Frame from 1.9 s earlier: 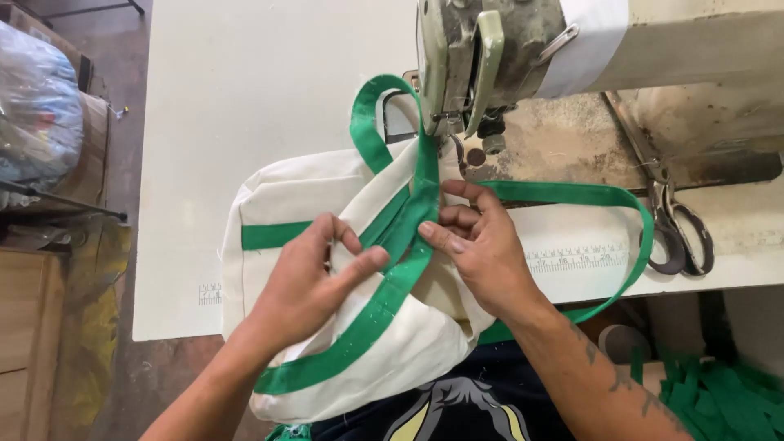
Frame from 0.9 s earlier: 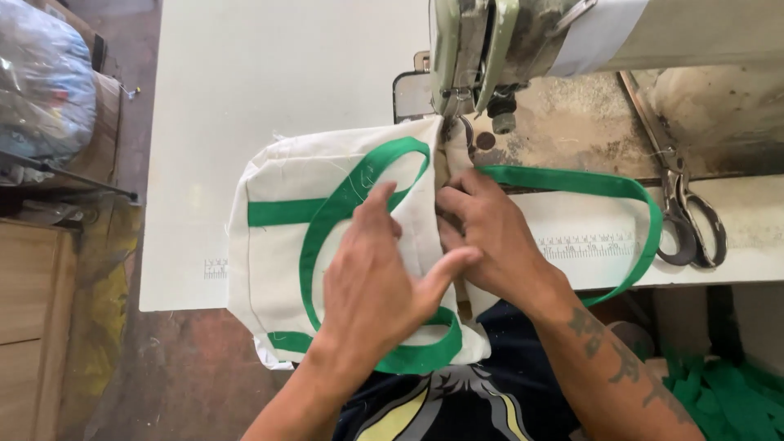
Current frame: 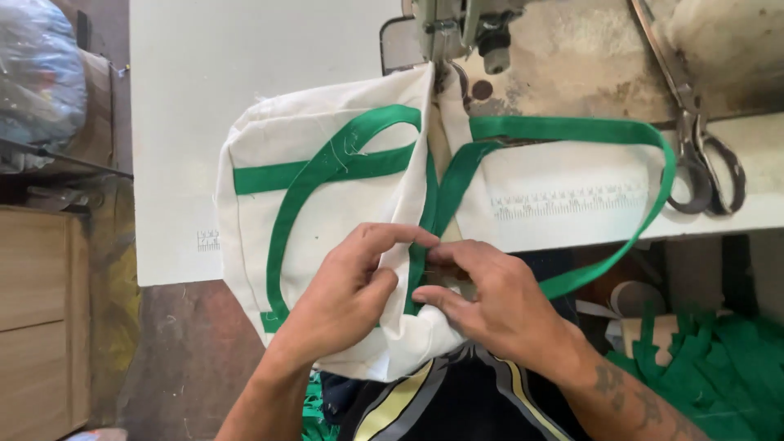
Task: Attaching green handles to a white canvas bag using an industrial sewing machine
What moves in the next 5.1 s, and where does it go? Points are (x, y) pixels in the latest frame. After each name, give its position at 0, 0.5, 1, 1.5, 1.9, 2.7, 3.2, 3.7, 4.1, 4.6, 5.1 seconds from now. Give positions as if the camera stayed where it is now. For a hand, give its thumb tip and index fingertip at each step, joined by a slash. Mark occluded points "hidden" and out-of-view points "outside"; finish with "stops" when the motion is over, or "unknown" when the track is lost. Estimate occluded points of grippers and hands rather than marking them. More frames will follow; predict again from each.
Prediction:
white canvas bag with green handles: (349, 220) (350, 224) (347, 228) (340, 231) (344, 223) (363, 214) (369, 217) (376, 218) (364, 216) (359, 220) (357, 226)
left hand: (380, 277)/(432, 242) (419, 236)/(428, 209) (450, 252)/(444, 265) (422, 256)/(419, 261) (402, 252)/(418, 234) (414, 310)/(427, 313) (444, 309)/(446, 329) (443, 316)/(442, 356) (457, 333)/(438, 339) (451, 172)/(422, 147) (454, 190)/(432, 158)
right hand: (417, 298)/(432, 259) (429, 279)/(447, 280) (427, 281)/(436, 275) (458, 283)/(432, 279) (449, 371)/(454, 375) (484, 311)/(462, 339) (489, 315)/(472, 349) (496, 328)/(466, 349) (462, 325)/(470, 362) (448, 319)/(454, 354) (453, 326)/(461, 362)

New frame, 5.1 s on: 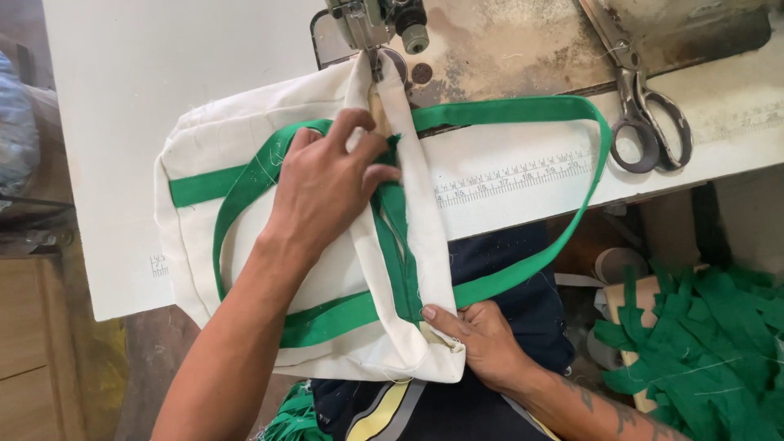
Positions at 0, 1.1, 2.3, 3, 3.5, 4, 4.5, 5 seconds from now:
white canvas bag with green handles: (312, 220) (317, 224) (285, 192) (282, 193) (279, 185) stops
left hand: (405, 172)/(379, 141) (389, 133)/(380, 124) (369, 133)/(365, 107) (381, 135)/(362, 93) (370, 128)/(359, 92) (374, 137)/(355, 94) (373, 149)/(363, 123) (380, 151)/(371, 104)
right hand: (426, 311)/(437, 346) (433, 310)/(437, 340) (416, 234)/(428, 239) (424, 221)/(440, 216) (416, 165)/(419, 137) (401, 160)/(379, 108) (400, 170)/(379, 105) (407, 185)/(381, 111)

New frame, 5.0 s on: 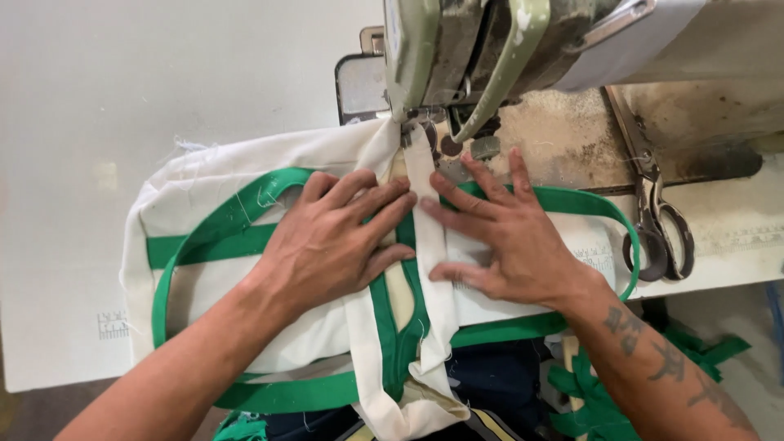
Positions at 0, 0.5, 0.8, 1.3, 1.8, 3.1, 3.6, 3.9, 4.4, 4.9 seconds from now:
white canvas bag with green handles: (294, 272) (287, 273) (286, 274) (288, 276) (285, 274) (288, 257) (292, 258) (295, 259) (304, 258) (306, 271)
left hand: (415, 248)/(412, 195) (411, 251)/(411, 193) (411, 247)/(409, 194) (409, 253)/(408, 201) (410, 254)/(410, 203) (404, 215)/(407, 159) (404, 211)/(409, 160) (403, 208)/(412, 161) outside/(430, 420) (420, 353)/(421, 281)
right hand: (434, 279)/(419, 201) (441, 321)/(455, 338) (412, 336)/(435, 331) (423, 258)/(418, 191) (422, 259)/(417, 190) (418, 216)/(411, 154) (622, 157)/(633, 138) (730, 163)/(738, 146) (468, 348)/(475, 354) (472, 352)/(460, 364)

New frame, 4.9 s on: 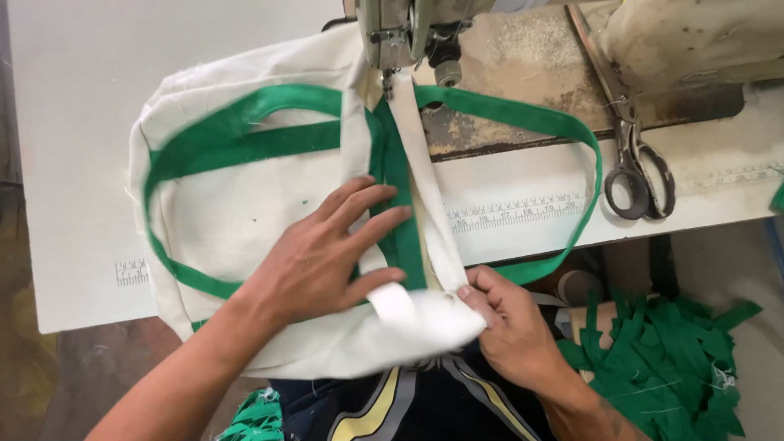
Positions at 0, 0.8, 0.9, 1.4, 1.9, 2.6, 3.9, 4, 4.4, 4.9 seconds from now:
white canvas bag with green handles: (300, 208) (285, 202) (283, 200) (282, 192) (280, 189) (281, 192) (269, 161) (268, 158) (274, 149) (276, 152)
left hand: (405, 275)/(406, 211) (395, 230)/(408, 198) (397, 238)/(406, 205) (394, 232)/(408, 204) (394, 233)/(400, 205) (412, 228)/(413, 186) (385, 171)/(401, 131) (383, 169)/(399, 127) (427, 297)/(426, 283) (458, 323)/(431, 217)
right hand: (461, 288)/(451, 302) (442, 280)/(471, 300) (433, 293)/(451, 306) (448, 295)/(446, 298) (439, 298)/(445, 300) (418, 217)/(413, 157) (408, 179)/(396, 123) (406, 177)/(396, 123) (405, 164)/(402, 105) (443, 246)/(464, 262)

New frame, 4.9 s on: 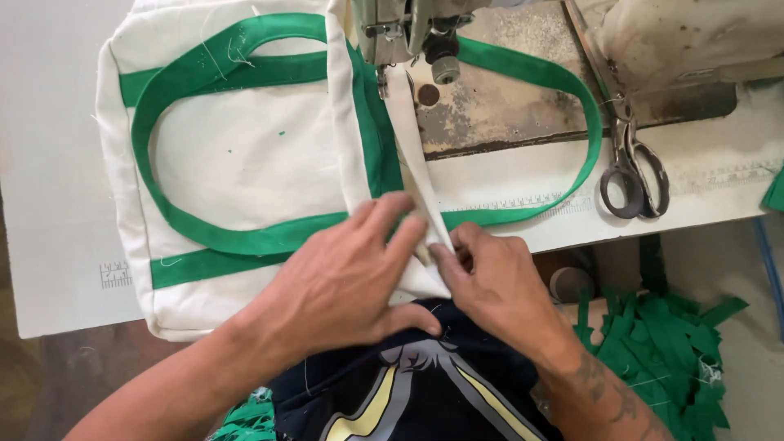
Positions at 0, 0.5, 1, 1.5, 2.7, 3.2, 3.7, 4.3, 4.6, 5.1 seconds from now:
white canvas bag with green handles: (263, 153) (260, 162) (261, 157) (259, 155) (260, 153) (257, 158) (258, 157) (256, 155) (257, 149) (247, 93)
left hand: (451, 327)/(422, 219) (393, 269)/(405, 244) (426, 324)/(397, 231) (418, 316)/(379, 239) (401, 302)/(402, 226) (373, 280)/(390, 230) (370, 222)/(370, 227) (400, 226)/(386, 187) (400, 227)/(390, 192) (392, 169)/(384, 138)
right hand: (435, 248)/(455, 264) (439, 250)/(454, 255) (390, 289)/(423, 283) (434, 280)/(449, 278) (410, 244)/(396, 188) (412, 249)/(397, 188) (415, 250)/(398, 189) (417, 250)/(398, 194) (418, 246)/(398, 188) (409, 196)/(391, 142)

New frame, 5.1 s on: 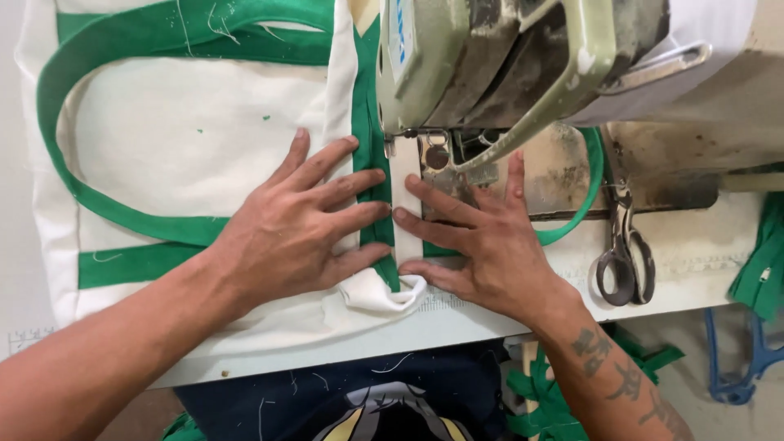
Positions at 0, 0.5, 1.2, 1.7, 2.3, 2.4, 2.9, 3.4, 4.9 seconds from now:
white canvas bag with green handles: (227, 147) (217, 102) (230, 93) (228, 93) (228, 92) (228, 95) (227, 102) (226, 106) (217, 42)
left hand: (392, 253)/(384, 214) (384, 211)/(382, 170) (392, 294)/(382, 219) (379, 271)/(372, 223) (375, 262)/(390, 205) (374, 261)/(387, 208) (379, 266)/(391, 206) (374, 265)/(392, 200) (370, 226)/(392, 173)
right hand: (403, 272)/(391, 215) (404, 226)/(394, 171) (404, 215)/(402, 163) (408, 216)/(391, 182) (444, 205)/(461, 182) (447, 217)/(433, 197) (422, 245)/(405, 224) (423, 241)/(405, 231) (694, 218)/(695, 193)

